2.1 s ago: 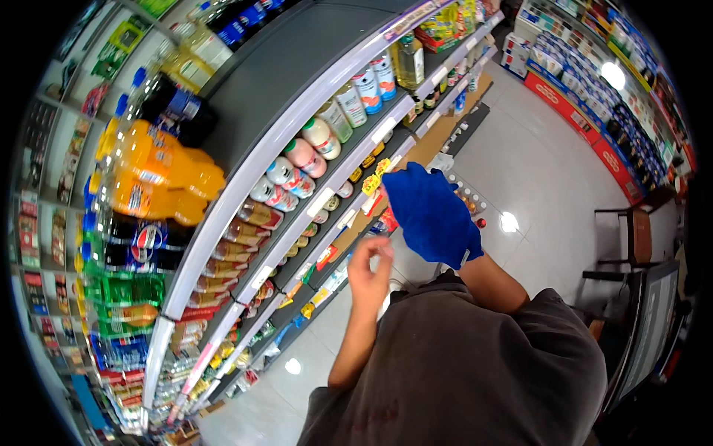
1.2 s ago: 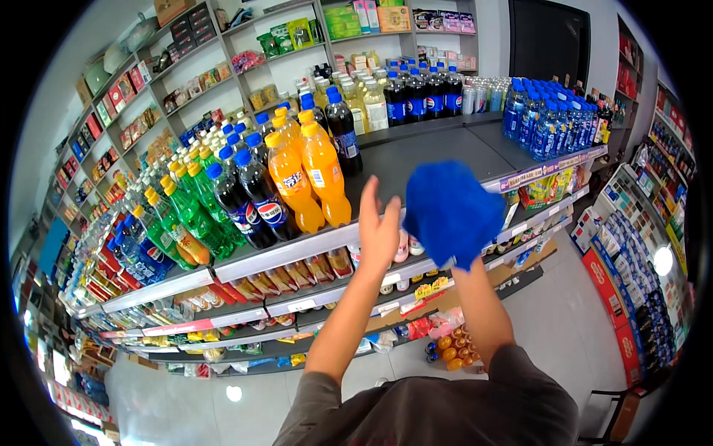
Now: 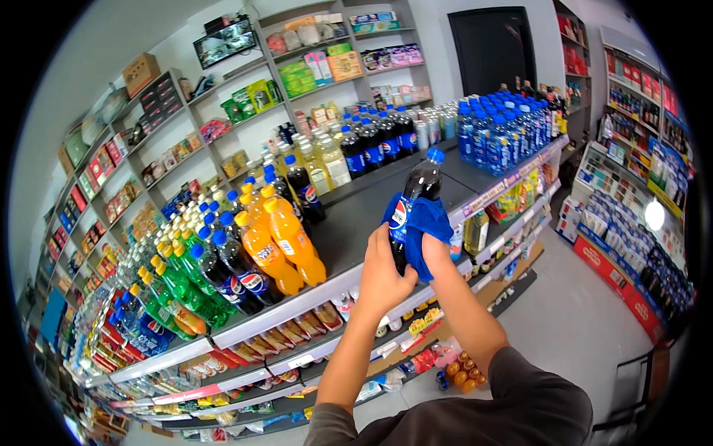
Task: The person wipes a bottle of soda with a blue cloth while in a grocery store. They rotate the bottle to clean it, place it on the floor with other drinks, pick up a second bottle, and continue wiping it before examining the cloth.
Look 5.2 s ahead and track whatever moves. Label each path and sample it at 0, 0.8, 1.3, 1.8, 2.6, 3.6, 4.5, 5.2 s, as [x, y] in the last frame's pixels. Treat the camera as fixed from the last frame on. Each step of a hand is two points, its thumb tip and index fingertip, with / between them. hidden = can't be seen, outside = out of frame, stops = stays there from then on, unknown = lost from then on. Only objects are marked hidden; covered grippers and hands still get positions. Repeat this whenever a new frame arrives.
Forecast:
blue cloth: [424, 229] [492, 320] [457, 349] [458, 351] [421, 356] [417, 362] [433, 382] [467, 396]
Pepsi bottle with blue cap: [412, 210] [448, 363] [437, 367] [430, 378] [412, 379] [404, 389] [407, 389] [451, 393]
left hand: [407, 256]/[387, 221] [407, 400]/[464, 366] [443, 383]/[424, 357] [415, 393]/[423, 363] [425, 396]/[415, 372] [421, 397]/[411, 376] [433, 390]/[409, 367] [452, 397]/[455, 383]
right hand: [416, 206]/[412, 195] [486, 274]/[461, 270] [441, 334]/[448, 318] [432, 350]/[436, 329] [406, 353]/[405, 323] [403, 357]/[399, 339] [426, 376]/[420, 371] [466, 383]/[460, 387]

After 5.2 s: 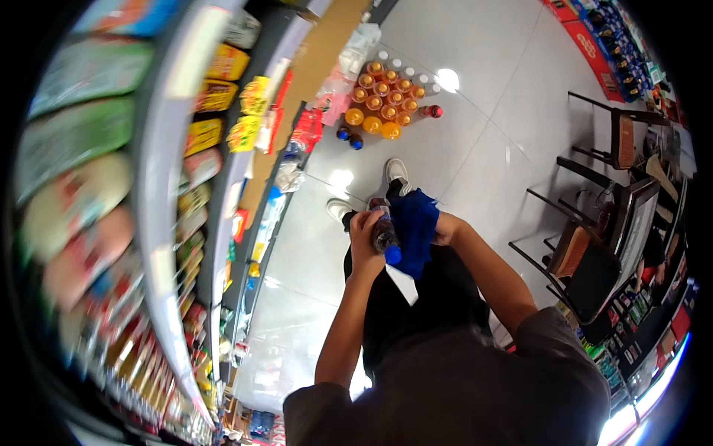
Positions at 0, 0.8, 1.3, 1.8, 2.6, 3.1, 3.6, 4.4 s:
blue cloth: [414, 229] [369, 146] [374, 146] [405, 227] [351, 445] outside outside outside
Pepsi bottle with blue cap: [383, 232] [367, 158] [360, 153] stops
left hand: [388, 234]/[379, 211] [371, 162]/[359, 154] [371, 153]/[361, 153] [361, 215]/[376, 206] outside outside outside outside
right hand: [402, 206]/[391, 207] [368, 146]/[366, 145] [374, 141]/[373, 142] [408, 199]/[378, 219] outside/[301, 417] outside outside outside

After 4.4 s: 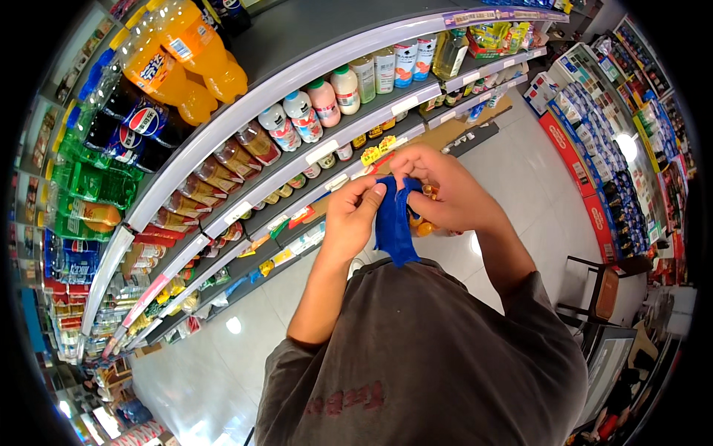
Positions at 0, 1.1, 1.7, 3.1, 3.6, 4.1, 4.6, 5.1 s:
blue cloth: [396, 220] [346, 191] [382, 159] [403, 195] [421, 188] [418, 193] [407, 187] [413, 191]
left hand: [383, 183]/[388, 180] [346, 172]/[352, 162] [358, 182]/[356, 170] [351, 128]/[351, 111] [376, 164]/[377, 153] [371, 178]/[384, 175] [368, 175]/[376, 178] [362, 196]/[354, 186]
right hand: [413, 193]/[394, 165] [356, 177]/[363, 171] [377, 116]/[382, 114] [372, 189]/[368, 154] [393, 180]/[391, 170] [425, 181]/[411, 167] [439, 177]/[428, 177] [421, 186]/[418, 176]

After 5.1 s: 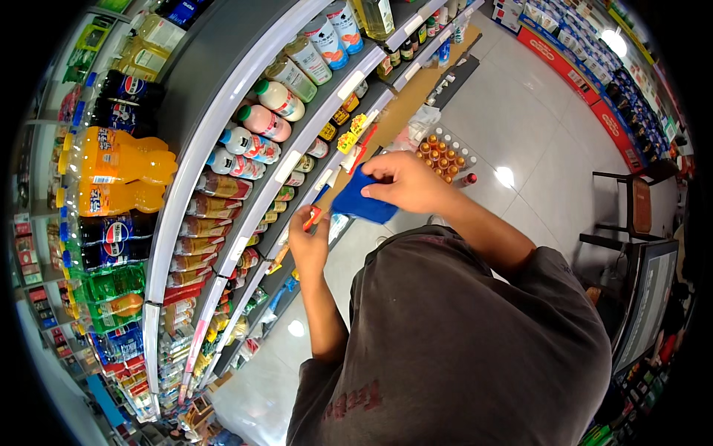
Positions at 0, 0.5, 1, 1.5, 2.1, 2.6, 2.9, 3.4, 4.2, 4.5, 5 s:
blue cloth: [363, 197] [358, 233] [335, 222] [328, 233] [328, 250] [324, 256] [328, 254] [341, 241] [356, 242] [355, 236] [359, 235]
left hand: [325, 212]/[315, 203] [341, 208]/[336, 196] [300, 214]/[281, 205] [284, 225]/[271, 222] [300, 224]/[275, 212] [291, 222]/[287, 212] [308, 222]/[302, 208] [337, 234]/[321, 200] [336, 246]/[326, 231] [348, 252]/[341, 237] [343, 254]/[336, 244]
right hand: [369, 190]/[364, 179] [376, 232]/[347, 223] [384, 236]/[384, 226] [374, 242]/[369, 236] [374, 280]/[365, 276] [371, 299]/[363, 296] [368, 284]/[356, 280] [347, 228]/[343, 219] [356, 228]/[350, 218] [363, 220]/[354, 211] [377, 214]/[369, 205]

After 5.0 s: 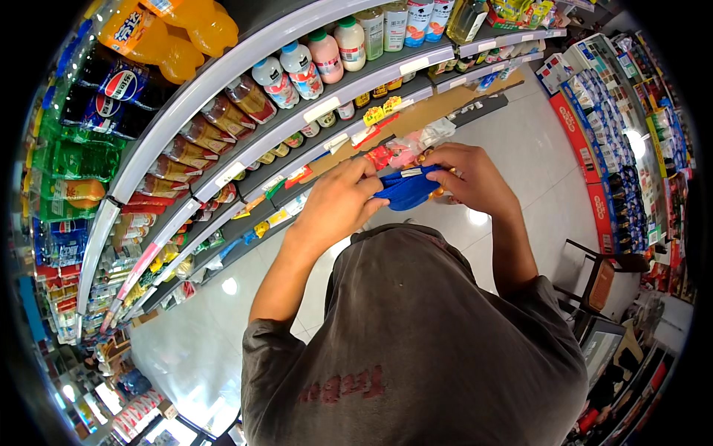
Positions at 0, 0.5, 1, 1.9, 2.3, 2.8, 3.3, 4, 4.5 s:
blue cloth: [407, 188] [412, 187] [417, 182] [399, 137] [384, 109] [369, 133] [377, 131] [391, 137] [375, 116]
left hand: [380, 202]/[378, 189] [401, 227]/[406, 217] [377, 200]/[386, 191] [377, 133]/[356, 109] [367, 74]/[340, 32] [375, 92]/[349, 35] [369, 114]/[366, 111] [351, 147]/[344, 136] [339, 120]/[329, 104]
right hand: [433, 174]/[429, 163] [427, 169]/[421, 161] [437, 168]/[433, 160] [441, 109]/[429, 104] [422, 83]/[414, 66] [394, 98]/[389, 80] [386, 114]/[391, 107] [430, 100]/[430, 97] [435, 71]/[425, 71]

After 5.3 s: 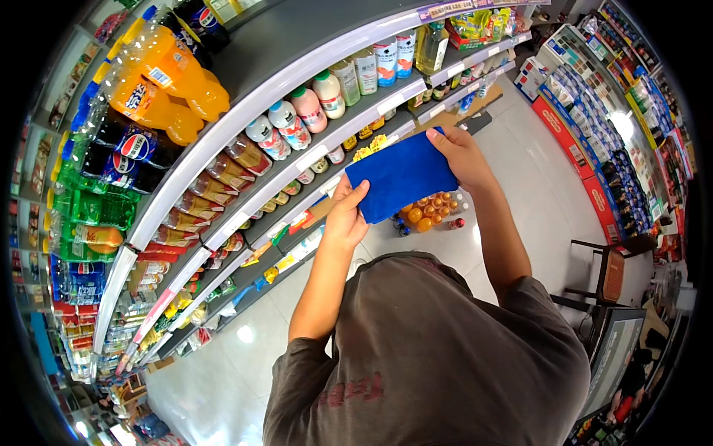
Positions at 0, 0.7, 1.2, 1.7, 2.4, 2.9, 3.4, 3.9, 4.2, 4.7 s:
blue cloth: [402, 175] [411, 210] [446, 213] [459, 162] [452, 129] [503, 74] [487, 165] [346, 230] [336, 250] [345, 230]
Pepsi bottle with blue cap: [202, 21] [202, 21] [202, 21] [200, 13] outside [415, 53] [428, 175] [380, 243] [368, 282] [373, 247]
left hand: [366, 178]/[369, 161] [385, 190]/[375, 160] [449, 210]/[438, 174] outside/[212, 11] outside [470, 61]/[446, 44] [460, 201]/[420, 179] [380, 299]/[346, 260] [325, 335]/[371, 310] [378, 300]/[350, 264]
right hand: [430, 128]/[423, 139] [420, 185]/[390, 181] [451, 176]/[422, 166] [480, 133]/[438, 129] [478, 103]/[434, 94] [526, 56]/[494, 30] [509, 144]/[471, 126] [399, 239]/[370, 201] [398, 246]/[352, 211] [367, 228]/[355, 208]

